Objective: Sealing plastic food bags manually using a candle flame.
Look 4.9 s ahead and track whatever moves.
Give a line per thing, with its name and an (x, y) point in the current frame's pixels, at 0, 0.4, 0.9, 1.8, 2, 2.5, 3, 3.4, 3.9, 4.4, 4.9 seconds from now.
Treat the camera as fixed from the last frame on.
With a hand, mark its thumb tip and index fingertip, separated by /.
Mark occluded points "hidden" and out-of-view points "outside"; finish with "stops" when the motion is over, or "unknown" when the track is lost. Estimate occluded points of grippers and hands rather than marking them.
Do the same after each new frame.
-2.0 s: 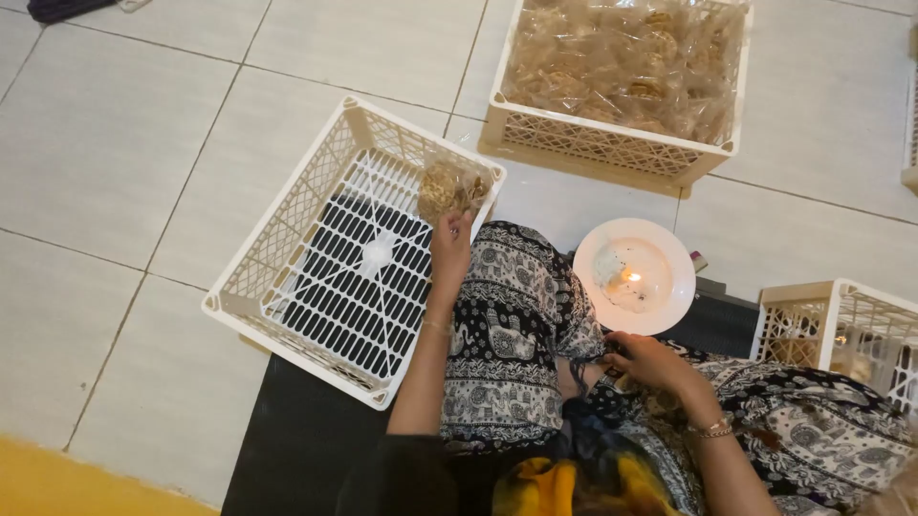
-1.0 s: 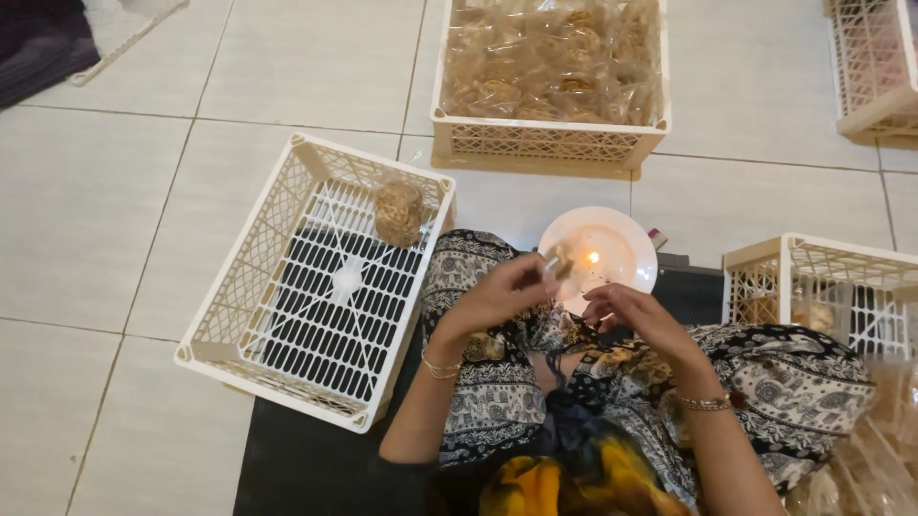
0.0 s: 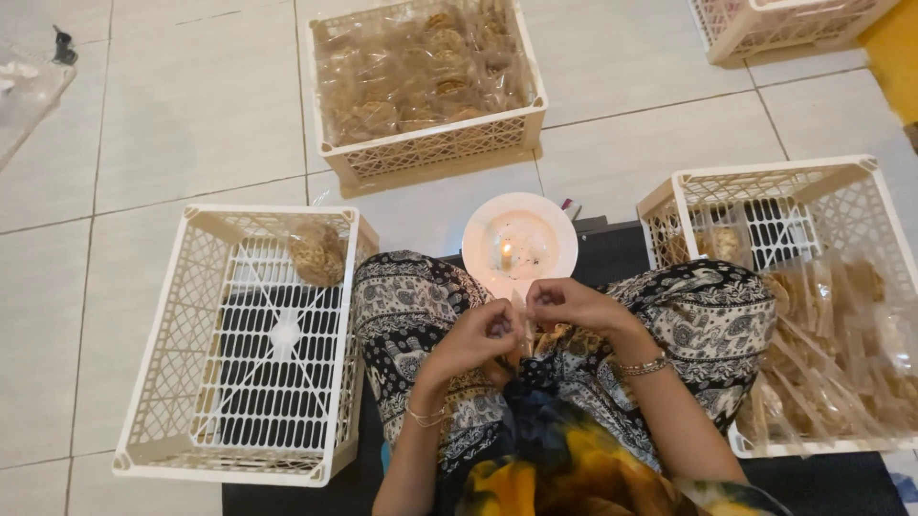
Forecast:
clear plastic bag with a round cracker: (522, 327) (527, 330) (510, 327) (511, 323) (511, 315) (512, 320) (511, 322) (499, 331) (495, 333) (490, 341) (484, 331)
left hand: (519, 343)/(514, 332) (529, 348)/(518, 338) (498, 320)/(486, 321) (484, 319)/(476, 325) (489, 320)/(479, 327) (530, 353)/(491, 283) (523, 347)/(512, 319) (517, 345)/(507, 314) (510, 338)/(503, 315) (494, 339)/(495, 323) (495, 332)/(484, 317)
right hand: (528, 311)/(529, 310) (536, 319)/(529, 317) (543, 319)/(537, 321) (539, 308)/(536, 298) (542, 313)/(531, 299) (538, 320)/(534, 322) (547, 305)/(562, 305) (548, 273)/(545, 252) (546, 270)/(544, 267) (555, 269)/(564, 288) (534, 273)/(536, 273)

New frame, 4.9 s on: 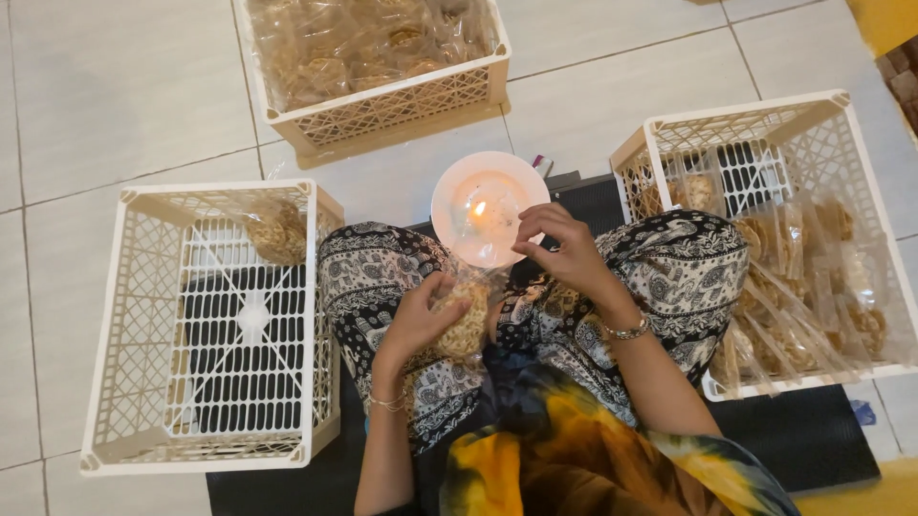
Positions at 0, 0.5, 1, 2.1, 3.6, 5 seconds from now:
clear plastic bag with a round cracker: (463, 308) (468, 301) (482, 295) (486, 306) (462, 322) (457, 327)
left hand: (475, 308)/(463, 293) (477, 307)/(460, 293) (491, 311)/(474, 289) (493, 322)/(484, 296) (457, 301)/(470, 294) (458, 313)/(461, 301)
right hand: (512, 244)/(514, 245) (518, 242)/(514, 224) (518, 227)/(516, 226) (519, 242)/(520, 243) (528, 246)/(528, 249) (530, 257)/(528, 265)

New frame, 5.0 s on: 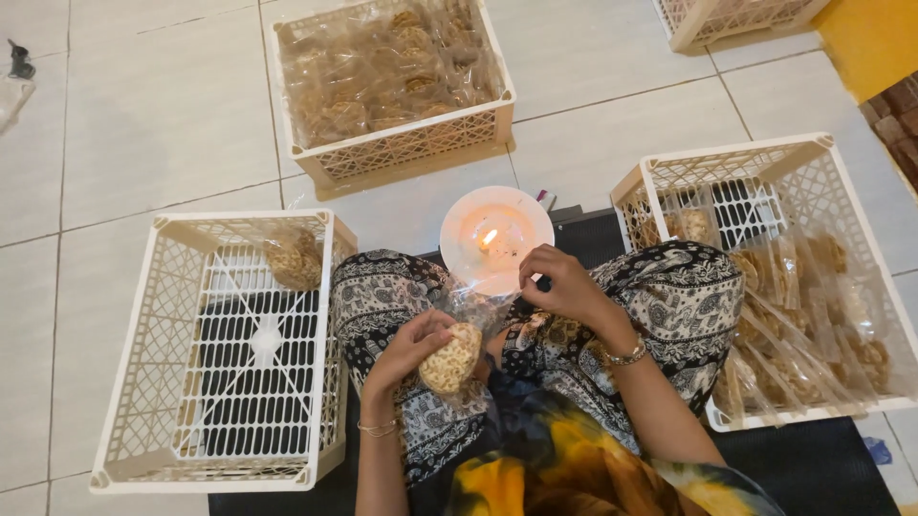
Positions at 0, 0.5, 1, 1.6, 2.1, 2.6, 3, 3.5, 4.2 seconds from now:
clear plastic bag with a round cracker: (455, 348) (455, 348) (453, 350) (450, 353) (449, 354) (449, 354) (447, 353) (473, 348) (488, 329)
left hand: (456, 335)/(459, 324) (458, 336)/(460, 322) (456, 341)/(459, 324) (454, 340)/(457, 325) (454, 342)/(455, 326) (458, 344)/(458, 326) (452, 341)/(454, 323) (481, 344)/(478, 326) (500, 340)/(493, 318)

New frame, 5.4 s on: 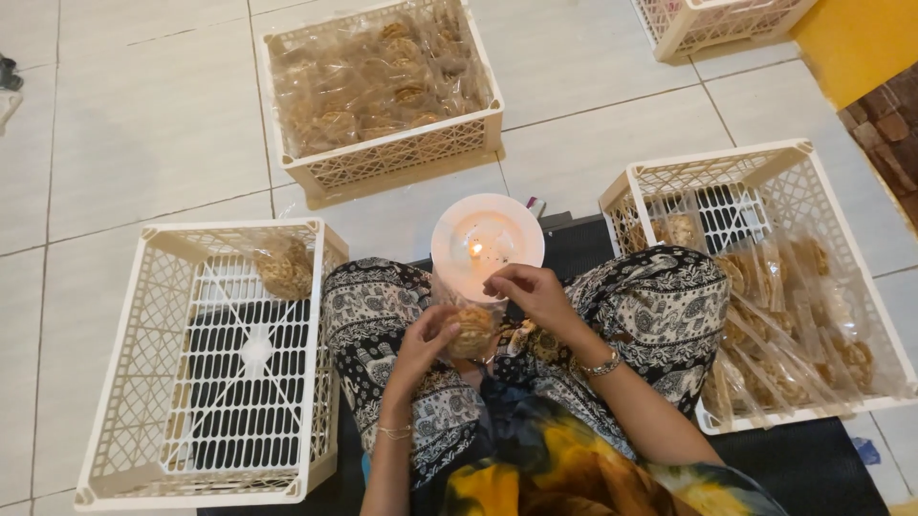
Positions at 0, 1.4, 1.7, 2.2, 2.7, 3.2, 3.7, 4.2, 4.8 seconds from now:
left hand: (465, 327)/(463, 311) (477, 344)/(468, 313) (470, 328)/(472, 318) (452, 317)/(458, 314) (448, 315)/(456, 307) (436, 303)/(446, 298) (433, 294)/(443, 290) (431, 289)/(438, 288) (427, 287)/(434, 287)
right hand: (494, 280)/(488, 283) (492, 306)/(485, 306) (495, 294)/(490, 292) (487, 310)/(479, 301) (493, 295)/(484, 300) (494, 285)/(485, 284) (499, 273)/(492, 273) (497, 271)/(492, 271) (500, 268)/(490, 264)

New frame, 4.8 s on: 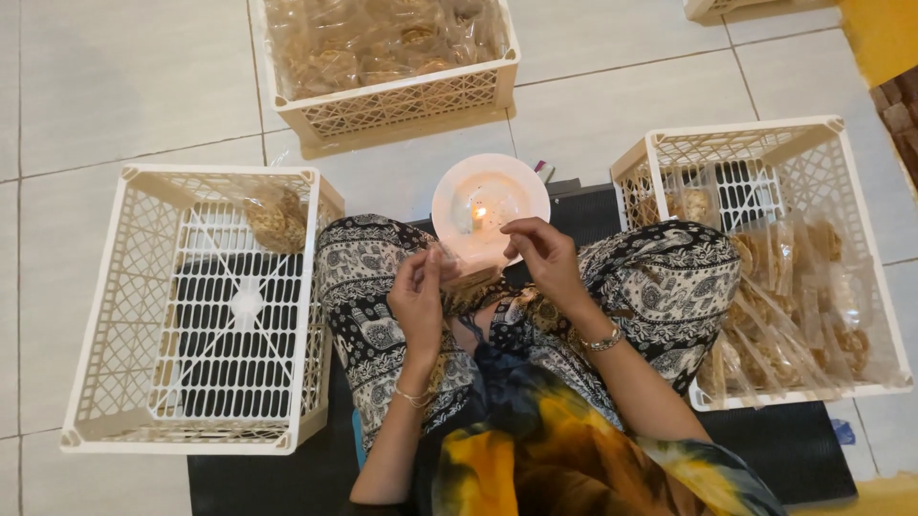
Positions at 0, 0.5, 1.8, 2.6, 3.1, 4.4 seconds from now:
clear plastic bag with a round cracker: (472, 275) (464, 270) (472, 263) (489, 262) stops
left hand: (436, 250)/(443, 250) (422, 249)/(422, 238) (428, 250)/(434, 251) (485, 243)/(482, 245) (488, 243)/(483, 254) (485, 244)/(474, 253)
right hand: (514, 234)/(504, 229) (496, 242)/(491, 222) (506, 233)/(499, 231) (499, 241)/(494, 238) (502, 236)/(496, 235) (501, 235)/(490, 243)

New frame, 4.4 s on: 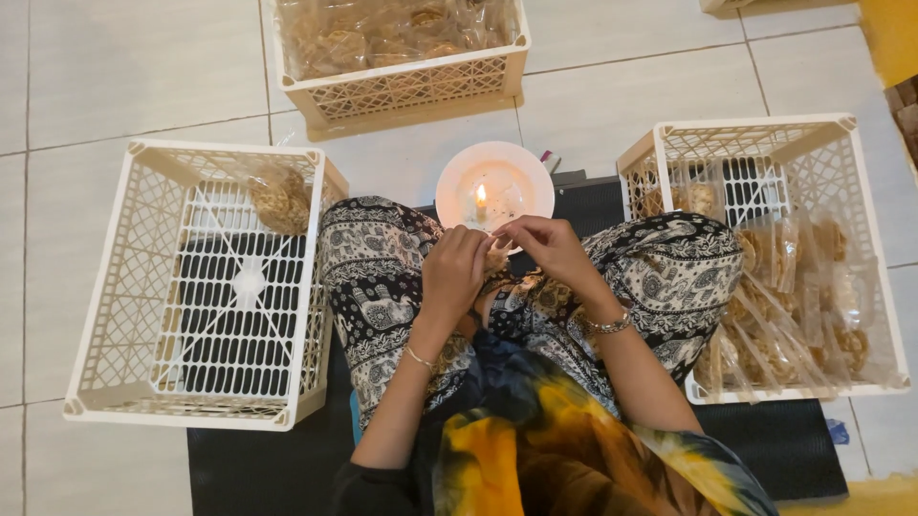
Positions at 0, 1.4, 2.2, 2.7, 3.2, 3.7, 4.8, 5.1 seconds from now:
left hand: (494, 238)/(482, 247) (489, 243)/(488, 254) (486, 250)/(481, 259) (480, 251)/(479, 259) (472, 249)/(473, 255) (466, 246)/(470, 254) (460, 253)/(460, 256) (454, 258)/(452, 262)
right hand: (510, 229)/(499, 237) (501, 240)/(494, 240) (510, 235)/(500, 239) (514, 234)/(504, 237) (518, 229)/(509, 233) stops

